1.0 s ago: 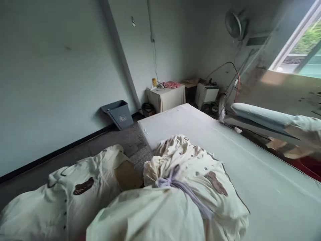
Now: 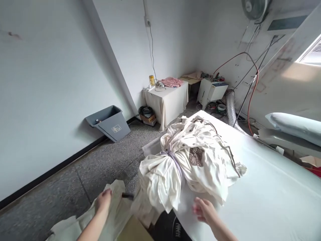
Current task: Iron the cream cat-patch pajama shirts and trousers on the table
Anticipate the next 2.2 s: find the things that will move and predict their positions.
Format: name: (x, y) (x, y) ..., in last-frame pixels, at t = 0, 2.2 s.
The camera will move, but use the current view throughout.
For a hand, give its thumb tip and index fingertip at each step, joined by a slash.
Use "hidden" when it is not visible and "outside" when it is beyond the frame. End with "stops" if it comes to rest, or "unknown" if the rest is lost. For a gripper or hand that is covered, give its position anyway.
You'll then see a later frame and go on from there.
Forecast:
left hand: (113, 175)/(114, 180) outside

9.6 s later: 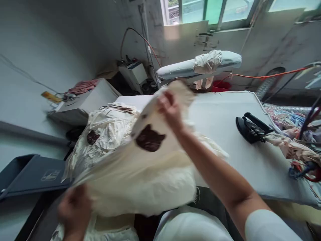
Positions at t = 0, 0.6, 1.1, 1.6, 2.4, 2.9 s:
cream cat-patch pajama shirt: hidden (147, 146) (137, 142) (148, 142) (168, 143) (172, 149)

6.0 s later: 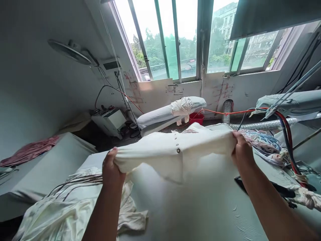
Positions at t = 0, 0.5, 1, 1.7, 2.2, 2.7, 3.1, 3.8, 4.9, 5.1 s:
cream cat-patch pajama shirt: (177, 153) (187, 187) (188, 182) (187, 181) (189, 183) (192, 178) (192, 178) (192, 189) outside (199, 240)
black steam iron: (261, 191) (261, 191) (261, 191) (266, 193) outside outside outside (187, 200) (272, 186) (272, 186)
left hand: (119, 149)/(117, 153) (152, 224)/(147, 230) outside outside outside outside outside outside outside (160, 240)/(163, 226)
right hand: (231, 130)/(229, 133) (237, 205)/(246, 215) outside (255, 183)/(257, 179) outside outside outside (176, 198)/(180, 197) outside (195, 235)/(197, 232)

